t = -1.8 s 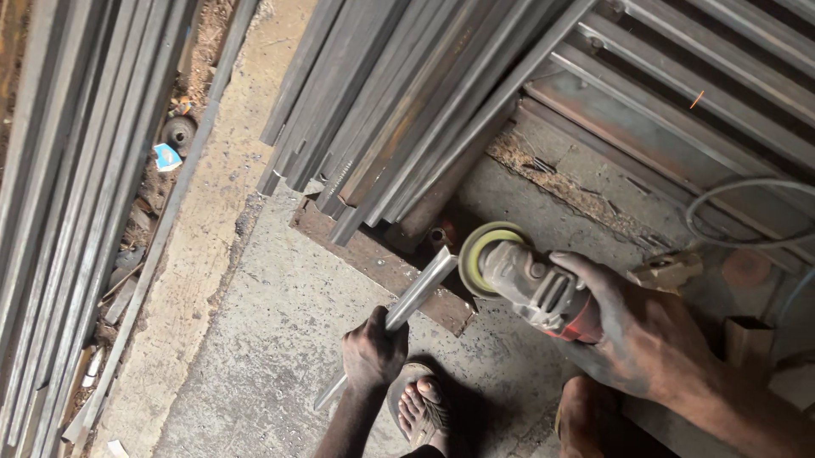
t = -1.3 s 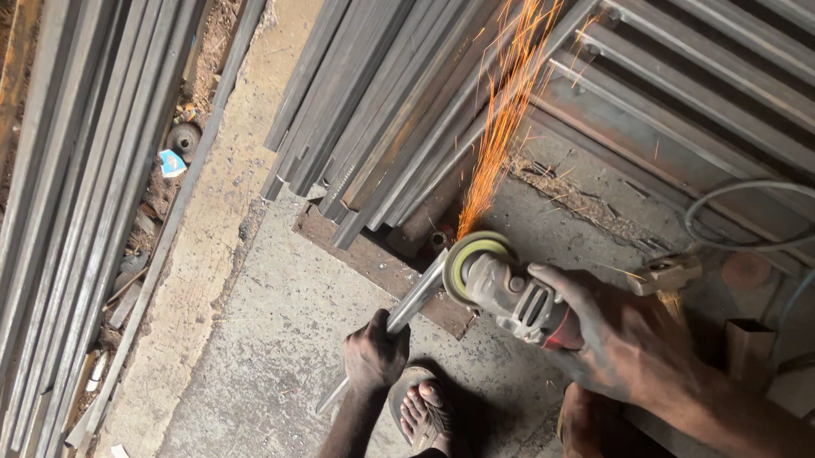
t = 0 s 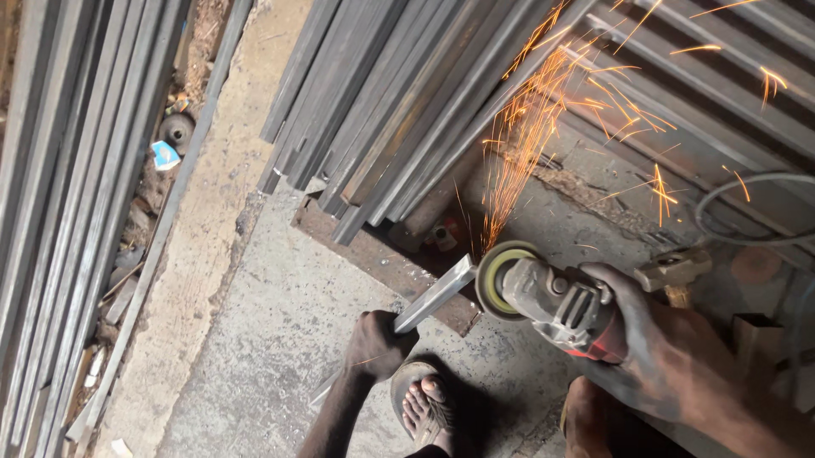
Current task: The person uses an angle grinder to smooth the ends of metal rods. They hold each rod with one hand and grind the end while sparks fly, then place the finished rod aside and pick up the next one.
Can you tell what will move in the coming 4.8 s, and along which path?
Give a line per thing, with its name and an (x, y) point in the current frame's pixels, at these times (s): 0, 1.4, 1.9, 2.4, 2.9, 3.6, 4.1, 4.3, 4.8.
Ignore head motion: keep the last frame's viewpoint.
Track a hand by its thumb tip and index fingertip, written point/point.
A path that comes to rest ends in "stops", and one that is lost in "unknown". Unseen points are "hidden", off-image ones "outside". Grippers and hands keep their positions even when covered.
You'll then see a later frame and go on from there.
red and grey angle grinder: (579, 318) (573, 281) (566, 270) (559, 269) (563, 272) (555, 273) (565, 269) (560, 276) (576, 269)
left hand: (404, 335)/(401, 343) (404, 324)/(403, 341) (410, 323)/(406, 332) (400, 318)/(399, 334) stops
right hand: (580, 360)/(592, 263) (563, 333)/(577, 238) (553, 322)/(573, 220) (548, 316)/(565, 223) (558, 324)/(578, 239) (552, 330)/(572, 230) (560, 317)/(587, 225) (555, 323)/(580, 230) (562, 320)/(588, 233)

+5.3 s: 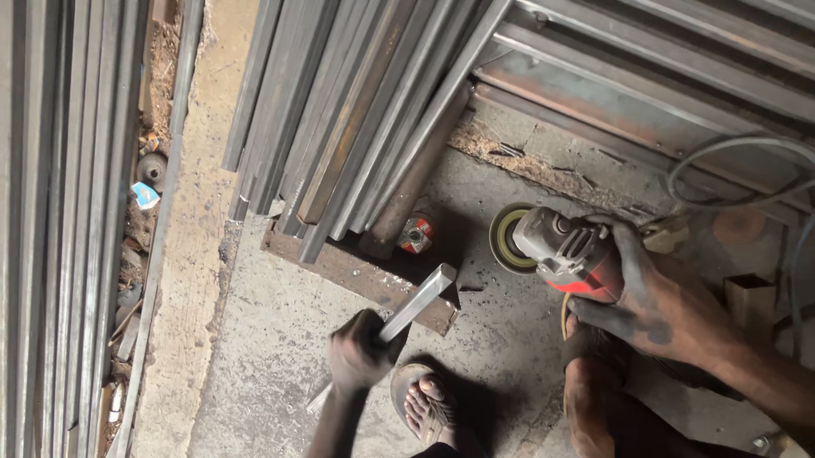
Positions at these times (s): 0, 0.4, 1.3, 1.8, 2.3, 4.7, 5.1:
red and grey angle grinder: (583, 261) (576, 267) (567, 277) (546, 284) (567, 266) hidden hidden
short square steel tube: (382, 338) (386, 327) (380, 327) (382, 322) (386, 329) outside outside
left hand: (398, 320)/(384, 332) (390, 318)/(384, 322) (399, 325)/(390, 338) (403, 326)/(392, 336) (395, 327)/(389, 339) outside outside
right hand: (591, 296)/(595, 235) (575, 323)/(596, 235) (585, 341)/(583, 233) (555, 341)/(552, 236) (570, 321)/(573, 221) unknown

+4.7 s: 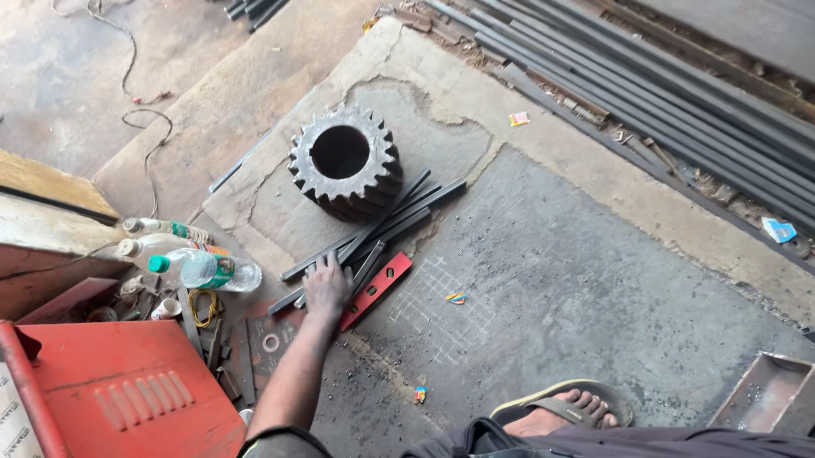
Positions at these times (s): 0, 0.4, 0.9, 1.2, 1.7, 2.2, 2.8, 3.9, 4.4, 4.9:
short square steel tube: (365, 248) (358, 232) hidden hidden hidden hidden hidden hidden hidden hidden
short square steel tube: (355, 281) (345, 290) (494, 297) (598, 350) (587, 348) (612, 391) (620, 378) stops
left hand: (349, 270)/(334, 256) (345, 300)/(339, 289) (528, 304)/(529, 288) (643, 380)/(664, 365) (564, 333)/(578, 320) (578, 347)/(587, 334) (718, 355)/(724, 340) outside outside outside

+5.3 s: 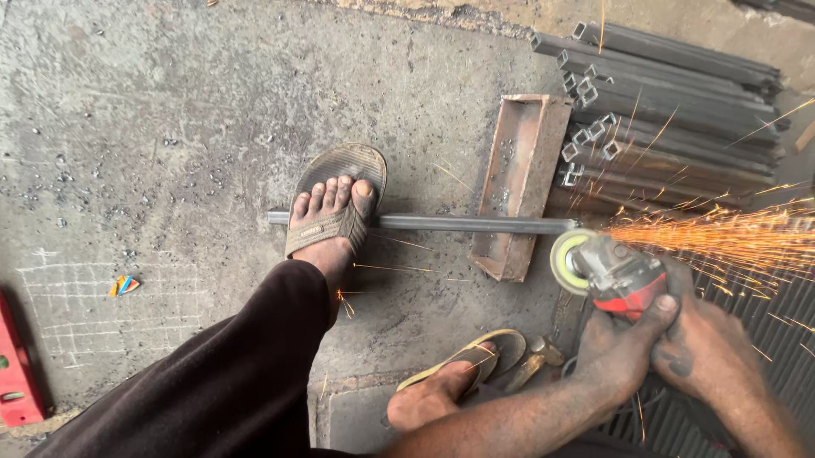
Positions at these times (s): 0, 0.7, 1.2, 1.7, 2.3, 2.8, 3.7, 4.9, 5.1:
red and grey angle grinder: (633, 289) (636, 277) (635, 280) (638, 270) (644, 279) (644, 275) (642, 272) (722, 370) (726, 384)
left hand: (672, 308)/(654, 302) (667, 297)/(658, 298) (674, 292)/(660, 299) (669, 289)/(657, 290) (673, 288)/(668, 294) (675, 293)/(659, 293) (669, 288)/(655, 289) (618, 370)/(586, 351) (488, 286)/(495, 254)
right hand: (655, 329)/(675, 278) (659, 321)/(689, 279) (663, 322)/(684, 281) (662, 315)/(698, 270) (666, 320)/(699, 281) (659, 314)/(700, 281) (660, 305)/(706, 277) (698, 406)/(743, 376) (700, 415)/(758, 377)

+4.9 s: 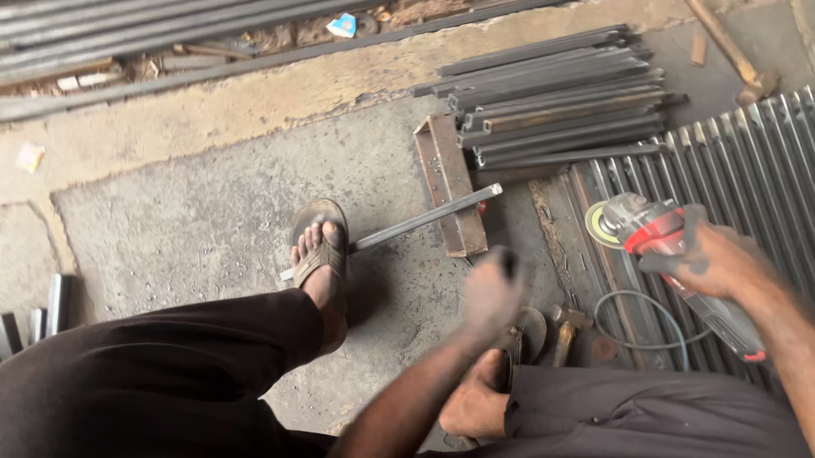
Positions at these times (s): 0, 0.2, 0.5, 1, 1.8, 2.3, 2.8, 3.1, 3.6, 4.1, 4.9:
red and grey angle grinder: (656, 234) (670, 244) (661, 251) (604, 227) (534, 198) (530, 197) (535, 197) (536, 188) (532, 191) (529, 189) (521, 190)
left hand: (529, 260)/(514, 262) (434, 252)/(423, 226) (399, 240)/(398, 241) (499, 260)/(483, 253) (543, 203)/(551, 226) (535, 197)/(539, 210) (533, 193)/(543, 205) (537, 190)/(538, 203) (527, 185)/(537, 198) (524, 181)/(537, 198) (521, 185)/(546, 194)
right hand: (645, 270)/(686, 232) (657, 279)/(700, 227) (644, 284)/(687, 241) (597, 259)/(634, 219) (531, 223)/(558, 172) (544, 222)/(559, 172) (557, 223)/(568, 169) (557, 215)/(568, 166) (561, 216)/(565, 167) (558, 212)/(568, 169) (539, 206)/(541, 165)

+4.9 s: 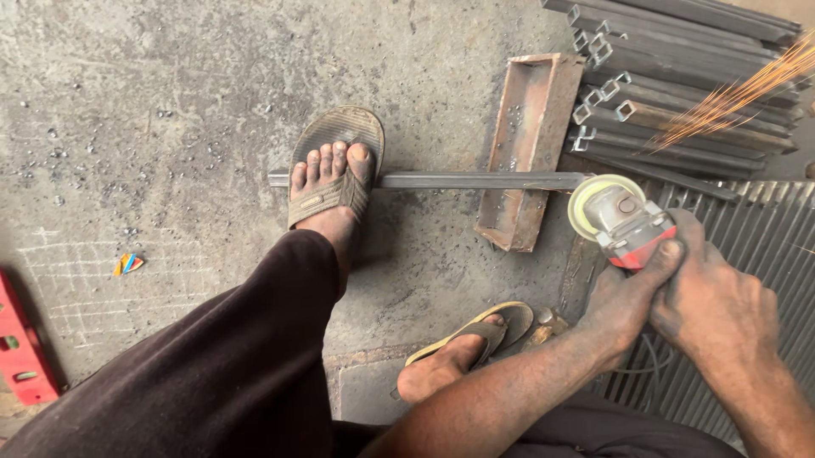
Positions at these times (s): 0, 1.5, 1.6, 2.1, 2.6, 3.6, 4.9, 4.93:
red and grey angle grinder: (641, 239) (593, 231) (621, 233) (733, 290) (733, 350) (695, 285) (660, 265) (663, 259)
short square steel tube: (432, 179) (432, 179) (432, 179) (432, 179) (443, 207) (444, 192) stops
left hand: (667, 250)/(658, 253) (612, 232)/(622, 230) (641, 240)/(647, 243) (769, 394)/(702, 340) (499, 229)/(472, 221) (715, 336)/(671, 316) (696, 292)/(664, 286) (695, 291)/(664, 282)
right hand: (656, 273)/(685, 223) (630, 247)/(631, 202) (643, 260)/(662, 210) (696, 339)/(773, 296) (705, 387)/(753, 356) (689, 327)/(731, 284) (682, 320)/(704, 272) (682, 319)/(703, 271)

